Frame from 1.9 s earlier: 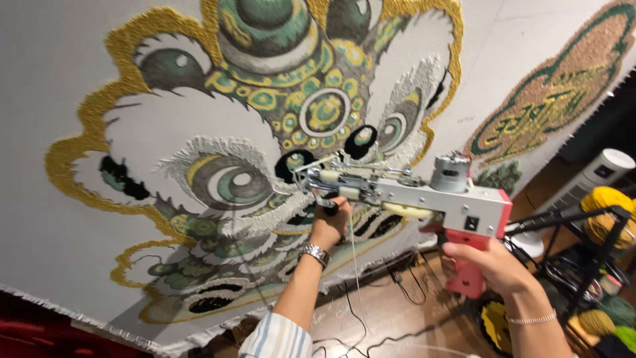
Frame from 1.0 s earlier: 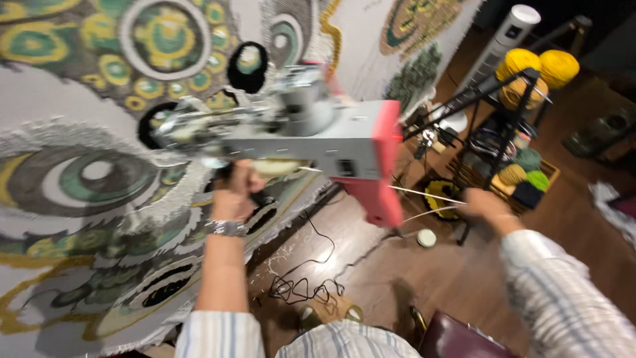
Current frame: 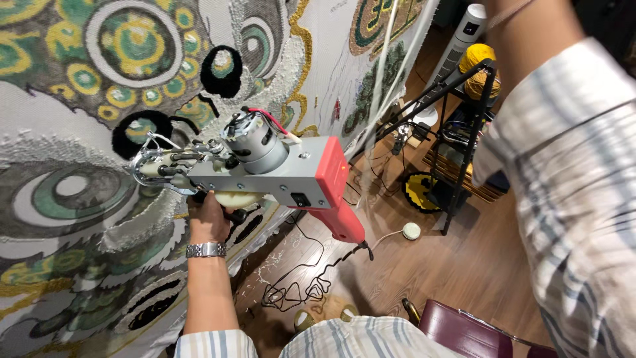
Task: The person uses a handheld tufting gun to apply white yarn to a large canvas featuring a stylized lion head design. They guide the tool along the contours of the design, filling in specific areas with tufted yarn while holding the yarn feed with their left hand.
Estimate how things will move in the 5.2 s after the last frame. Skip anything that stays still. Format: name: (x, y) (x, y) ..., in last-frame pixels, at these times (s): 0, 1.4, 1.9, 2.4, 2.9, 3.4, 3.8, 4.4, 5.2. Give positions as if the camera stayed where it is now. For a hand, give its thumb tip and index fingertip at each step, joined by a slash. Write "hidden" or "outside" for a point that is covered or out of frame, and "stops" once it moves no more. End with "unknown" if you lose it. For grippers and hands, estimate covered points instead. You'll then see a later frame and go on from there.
grey and pink tufting gun: (266, 179) (313, 142) (300, 128) (285, 120) (275, 117) (243, 122) (238, 123) (240, 118) (284, 108)
white yarn strand: (378, 89) hidden (237, 197) (220, 194) (222, 191) (206, 185) (197, 180) (215, 171) (216, 195)
left hand: (216, 186)/(219, 182) (236, 163)/(233, 160) (216, 149)/(205, 149) (205, 139)/(195, 140) (195, 135)/(188, 136) (173, 129)/(174, 138) (160, 119)/(164, 141) (161, 119)/(167, 141) (201, 128)/(210, 130)
right hand: outside (338, 162)/(329, 173) (314, 161)/(307, 172) (294, 155)/(292, 167) (286, 151)/(284, 165) (238, 167)/(250, 169) (234, 169)/(245, 174) (234, 165)/(251, 177) (303, 142)/(291, 148)

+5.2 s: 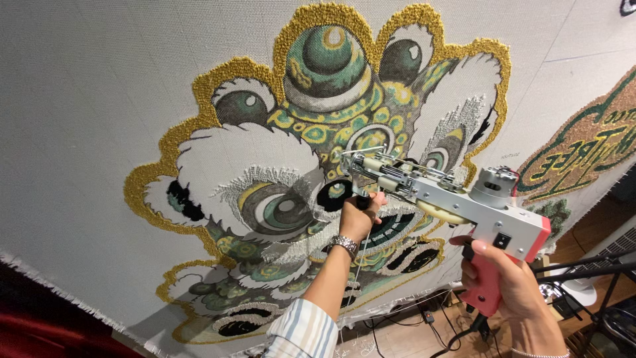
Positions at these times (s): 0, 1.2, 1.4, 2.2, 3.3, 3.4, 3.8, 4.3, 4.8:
grey and pink tufting gun: (462, 209) (456, 208) (452, 205) (422, 198) (440, 194) (453, 195) (482, 207) (465, 209) (458, 204)
white yarn strand: (365, 249) (362, 253) (361, 253) (357, 232) (371, 232) (352, 250) (371, 253) (368, 258) (365, 254)
left hand: (381, 195)/(383, 198) (377, 204)/(374, 209) (374, 203)/(371, 209) (364, 182)/(360, 180) (376, 185)/(369, 176) (377, 187)/(377, 184) (392, 197)/(391, 201) (382, 206)/(375, 212) (380, 203)/(372, 213)
right hand: (479, 244)/(458, 243) (471, 242)/(451, 244) (466, 238)/(447, 242) (420, 231)/(425, 242) (446, 229)/(436, 228) (466, 229)/(458, 230) (501, 246)/(476, 242) (484, 245)/(459, 244) (474, 239)/(451, 242)

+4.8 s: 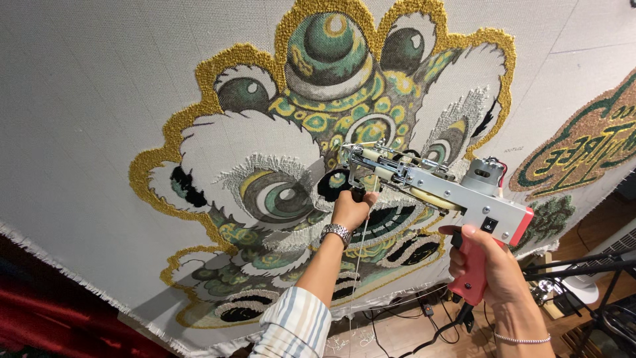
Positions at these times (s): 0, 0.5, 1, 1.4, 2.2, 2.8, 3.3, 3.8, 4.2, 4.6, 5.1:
grey and pink tufting gun: (454, 195) (437, 187) (419, 184) (418, 184) (427, 185) (474, 196) (469, 197) (460, 195) (464, 198) (485, 210) (487, 219)
white yarn strand: (362, 244) (361, 236) (358, 225) (353, 222) (343, 230) (370, 239) (369, 244) (366, 244) (368, 244) (378, 238) (385, 247)
left hand: (377, 194)/(370, 204) (369, 186)/(370, 187) (360, 174)/(352, 184) (360, 170)/(352, 176) (368, 171)/(363, 163) (388, 190)/(392, 192) (388, 193)/(390, 196) (380, 197)/(380, 201) (384, 193)/(384, 196) (363, 178)/(351, 166) (406, 205)/(406, 195)
right hand: (467, 229)/(445, 232) (445, 219)/(431, 224) (417, 215)/(416, 220) (417, 214)/(416, 219) (427, 218)/(429, 220) (491, 231)/(468, 232) (488, 234)/(472, 236) (476, 230)/(451, 234) (480, 232)/(460, 237) (504, 248)/(486, 248) (505, 262)/(472, 257)

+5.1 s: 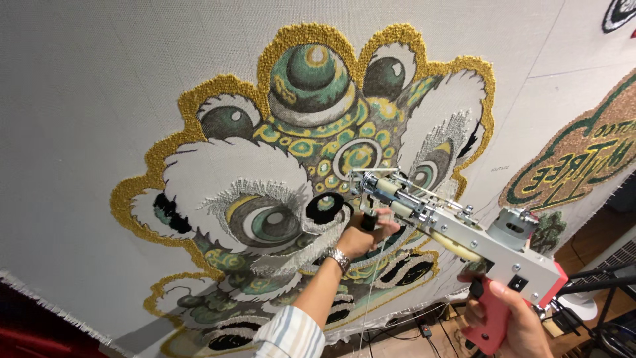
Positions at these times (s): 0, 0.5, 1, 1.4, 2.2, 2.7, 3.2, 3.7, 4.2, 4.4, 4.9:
grey and pink tufting gun: (475, 242) (491, 252) (493, 258) (485, 256) (462, 244) (450, 235) (430, 226) (428, 225) (434, 228) (435, 229) (472, 237)
white yarn strand: (376, 271) (386, 280) (388, 286) (383, 287) (372, 280) (369, 273) (364, 258) (373, 252) (367, 254) (369, 256) (376, 270)
left hand: (395, 228)/(395, 217) (403, 228)/(404, 226) (403, 238)/(401, 240) (398, 238)/(393, 239) (386, 230)/(383, 232) (382, 222)/(377, 227) (375, 209)/(370, 209) (370, 204)/(369, 204) (373, 203)/(372, 197) (376, 208)/(371, 200) (395, 219)/(394, 224)
right hand: (494, 286)/(462, 280) (504, 296)/(484, 286) (509, 299)/(480, 295) (503, 295)/(475, 291) (473, 280)/(450, 279) (457, 270)/(440, 272) (425, 257)/(424, 258) (421, 254)/(419, 260) (427, 258)/(427, 259) (429, 259)/(429, 259) (487, 276)/(480, 265)

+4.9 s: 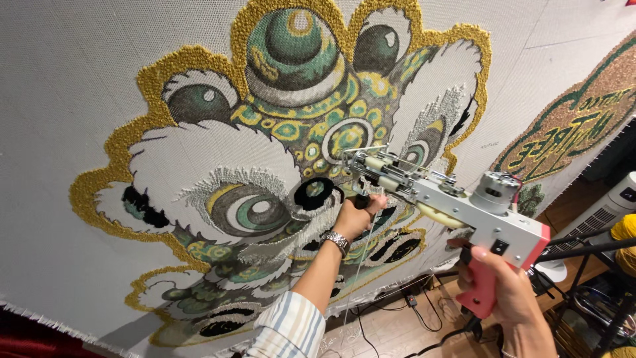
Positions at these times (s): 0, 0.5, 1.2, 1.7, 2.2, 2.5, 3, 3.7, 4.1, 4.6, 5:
grey and pink tufting gun: (463, 214) (467, 220) (455, 213) (448, 209) (423, 201) (418, 197) (421, 199) (444, 204) (480, 213) (464, 214) (458, 212)
white yarn strand: (367, 251) (372, 257) (367, 256) (362, 254) (356, 241) (352, 236) (353, 237) (361, 242) (380, 251) (373, 254) (367, 257)
left hand: (385, 199)/(383, 204) (383, 206)/(384, 206) (378, 206)/(377, 208) (376, 203)/(371, 202) (364, 189)/(363, 192) (361, 185)/(359, 187) (361, 184)/(353, 191) (378, 193)/(373, 186) (393, 201)/(392, 203) (385, 206)/(386, 210) (381, 208)/(382, 212)
right hand: (479, 253)/(471, 241) (484, 261)/(459, 254) (470, 250)/(445, 249) (463, 246)/(440, 245) (424, 234)/(420, 234) (420, 228)/(419, 231) (420, 231)/(418, 234) (454, 243)/(437, 241) (501, 256)/(478, 255) (483, 253)/(456, 254) (476, 248)/(448, 251)

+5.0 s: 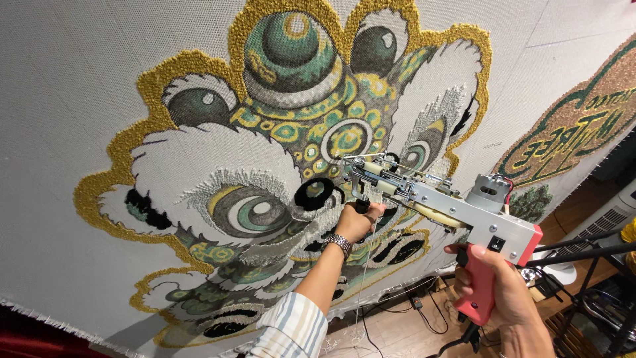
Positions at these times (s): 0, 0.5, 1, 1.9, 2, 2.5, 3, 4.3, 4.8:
grey and pink tufting gun: (460, 212) (453, 206) (418, 201) (423, 199) (425, 200) (463, 214) (476, 220) (441, 203) (417, 201)
white yarn strand: (369, 257) (370, 249) (357, 236) (371, 226) (355, 233) (381, 250) (384, 254) (369, 248) (360, 235)
left hand: (383, 208)/(384, 212) (383, 200)/(379, 197) (362, 185)/(360, 186) (362, 179)/(353, 191) (363, 180)/(361, 178) (388, 202)/(384, 195) (395, 205)/(392, 204) (376, 195)/(373, 194) (363, 185)/(358, 187)
right hand: (478, 249)/(450, 251) (467, 242)/(443, 246) (420, 237)/(418, 239) (424, 234)/(421, 234) (424, 233)/(412, 235) (483, 254)/(451, 247) (496, 263)/(460, 257) (454, 240)/(437, 238) (418, 237)/(419, 238)

